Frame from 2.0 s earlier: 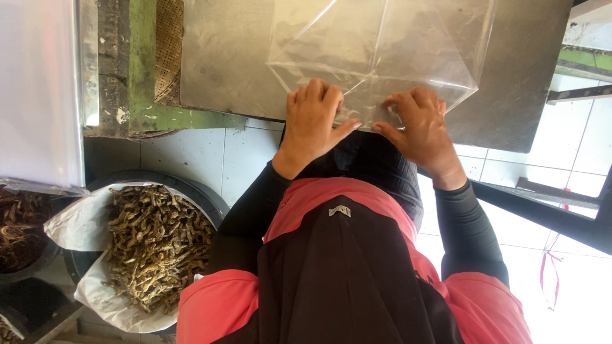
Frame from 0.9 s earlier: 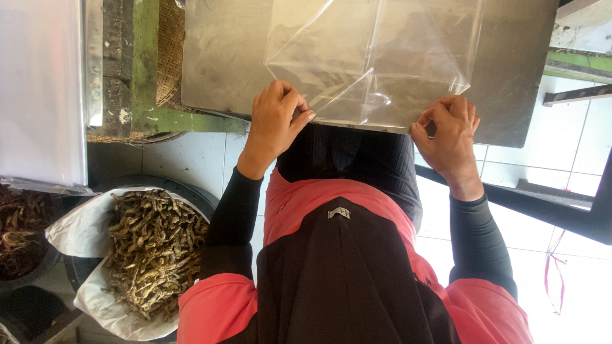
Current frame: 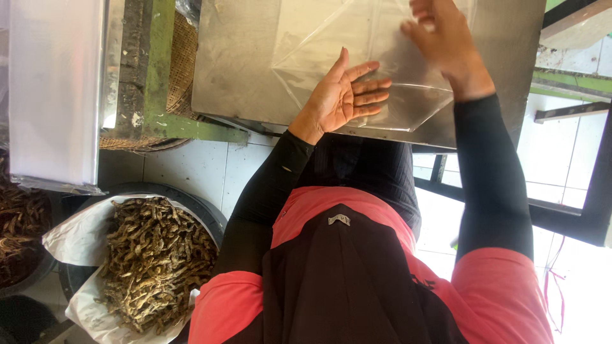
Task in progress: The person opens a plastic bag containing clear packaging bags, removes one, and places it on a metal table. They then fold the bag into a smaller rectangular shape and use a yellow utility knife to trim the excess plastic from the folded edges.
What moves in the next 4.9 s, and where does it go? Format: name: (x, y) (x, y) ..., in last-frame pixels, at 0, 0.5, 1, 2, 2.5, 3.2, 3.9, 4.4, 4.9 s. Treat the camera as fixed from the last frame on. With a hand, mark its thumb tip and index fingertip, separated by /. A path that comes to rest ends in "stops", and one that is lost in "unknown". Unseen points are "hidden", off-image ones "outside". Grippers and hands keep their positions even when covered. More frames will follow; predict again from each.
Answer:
clear plastic bag: (368, 57) (366, 49) (361, 48) (362, 52) (353, 55) (351, 53) (359, 59) (365, 60) (367, 58)
left hand: (340, 51)/(380, 66) (341, 39)/(384, 50) (311, 39)/(380, 59) (366, 87)/(374, 61) (352, 60)/(365, 53) (342, 79)/(338, 65) (353, 104)/(354, 108) (327, 45)/(331, 36) (360, 94)/(358, 72)
right hand: (408, 24)/(414, 10) outside (373, 81)/(366, 78) (436, 39)/(457, 30) (386, 78)/(412, 56) (369, 87)/(380, 75) (363, 94)/(383, 57) (363, 86)/(386, 63) (368, 84)/(393, 61)

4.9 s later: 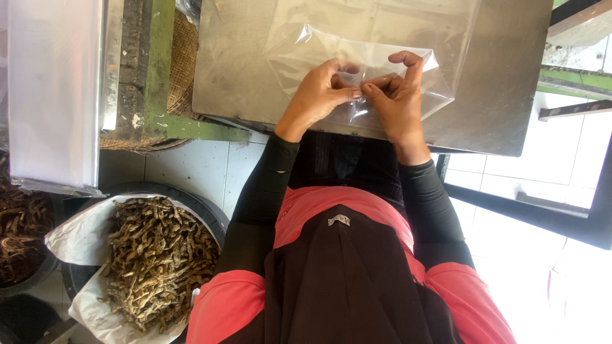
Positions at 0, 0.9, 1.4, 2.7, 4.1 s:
clear plastic bag: (367, 55) (372, 54) (381, 56) (384, 53) (387, 48)
left hand: (360, 92)/(358, 70) (365, 92)/(363, 69) (371, 93)/(372, 67) (370, 129)/(374, 99) (326, 45)/(321, 33)
right hand: (368, 82)/(394, 58) (380, 74)/(411, 30) (384, 77)/(411, 44) (375, 84)/(380, 54) (358, 105)/(396, 52)

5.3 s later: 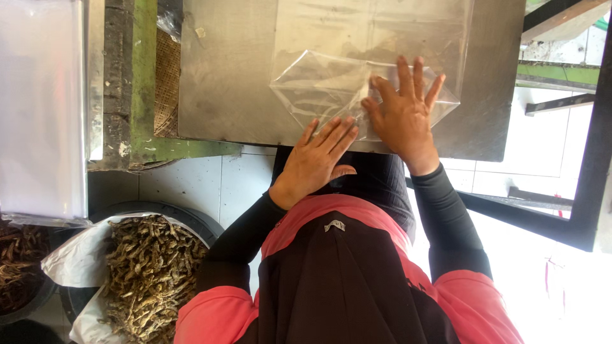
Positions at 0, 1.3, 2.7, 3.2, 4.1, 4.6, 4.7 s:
clear plastic bag: (369, 65) (364, 67) (364, 65) (365, 64) (344, 76) (344, 81) (346, 82)
left hand: (354, 172)/(355, 127) (357, 128)/(357, 91) (343, 106)/(336, 76) (346, 107)/(334, 80) (328, 134)/(323, 134) (338, 141)/(337, 137) (338, 141)/(337, 137)
right hand: (363, 100)/(374, 79) (353, 103)/(353, 72) (413, 90)/(409, 91) (371, 99)/(376, 99) (361, 120)/(364, 117) (376, 120)/(369, 115) (386, 111)/(383, 109)

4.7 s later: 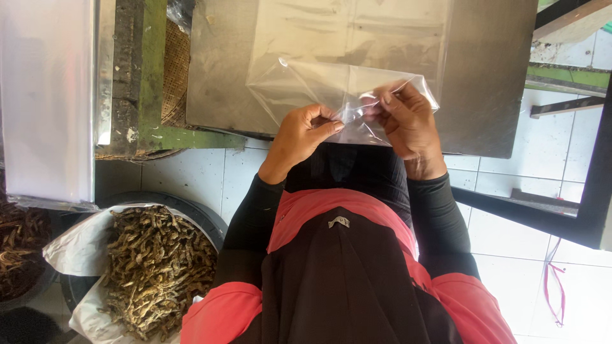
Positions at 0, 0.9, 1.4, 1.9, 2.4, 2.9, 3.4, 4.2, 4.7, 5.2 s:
yellow and metal stapler: hidden hidden hidden hidden hidden hidden (606, 47) (368, 124) (362, 124) (360, 121)
left hand: (339, 126)/(338, 123) (340, 129)/(332, 105) (336, 132)/(337, 121) (339, 133)/(340, 109) (343, 128)/(340, 112) (338, 118)/(333, 111) (337, 120)/(335, 108) stops
right hand: (387, 96)/(384, 93) (363, 104)/(367, 102) (355, 114)/(360, 106) (354, 113)/(362, 104) (358, 108)/(359, 96) (611, 53)/(610, 46) (575, 86)/(580, 73) (374, 127)/(366, 112) (365, 132)/(359, 114) (359, 127)/(357, 115)

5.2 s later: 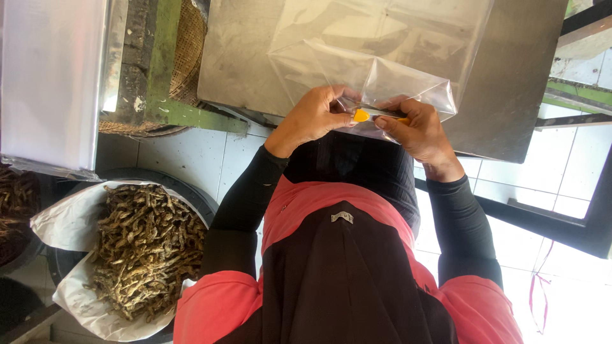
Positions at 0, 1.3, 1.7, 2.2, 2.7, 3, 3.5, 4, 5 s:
clear plastic bag: (376, 60) (376, 65) (376, 68) (371, 69) (374, 71) (372, 73) (374, 75) (376, 74) (380, 71)
yellow and metal stapler: (381, 116) (369, 120) (368, 121) (387, 134) (385, 133) (381, 135) (381, 128) (380, 123) (382, 135)
left hand: (354, 121)/(360, 101) (346, 101)/(346, 116) (351, 121)/(351, 110) (354, 125)/(349, 120) (357, 130)/(356, 115) (363, 140)/(355, 116) (358, 157)/(356, 100) (360, 122)/(356, 115) (360, 133)/(347, 124)
right hand: (379, 121)/(377, 110) (366, 125)/(365, 117) (366, 126)/(364, 118) (383, 141)/(381, 125) (382, 141)/(380, 128) (378, 138)/(379, 127) (377, 134)/(373, 124) (376, 128)/(376, 122) (378, 139)/(379, 129)

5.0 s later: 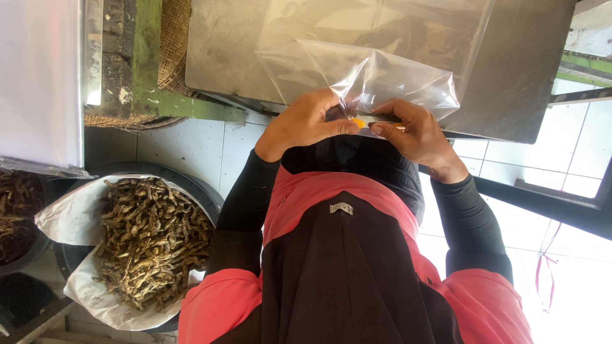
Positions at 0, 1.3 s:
clear plastic bag: (373, 55) (360, 35)
yellow and metal stapler: (378, 123) (498, 64)
left hand: (355, 122)/(341, 113) (324, 59)/(326, 53)
right hand: (374, 128)/(374, 117) (386, 97)/(386, 73)

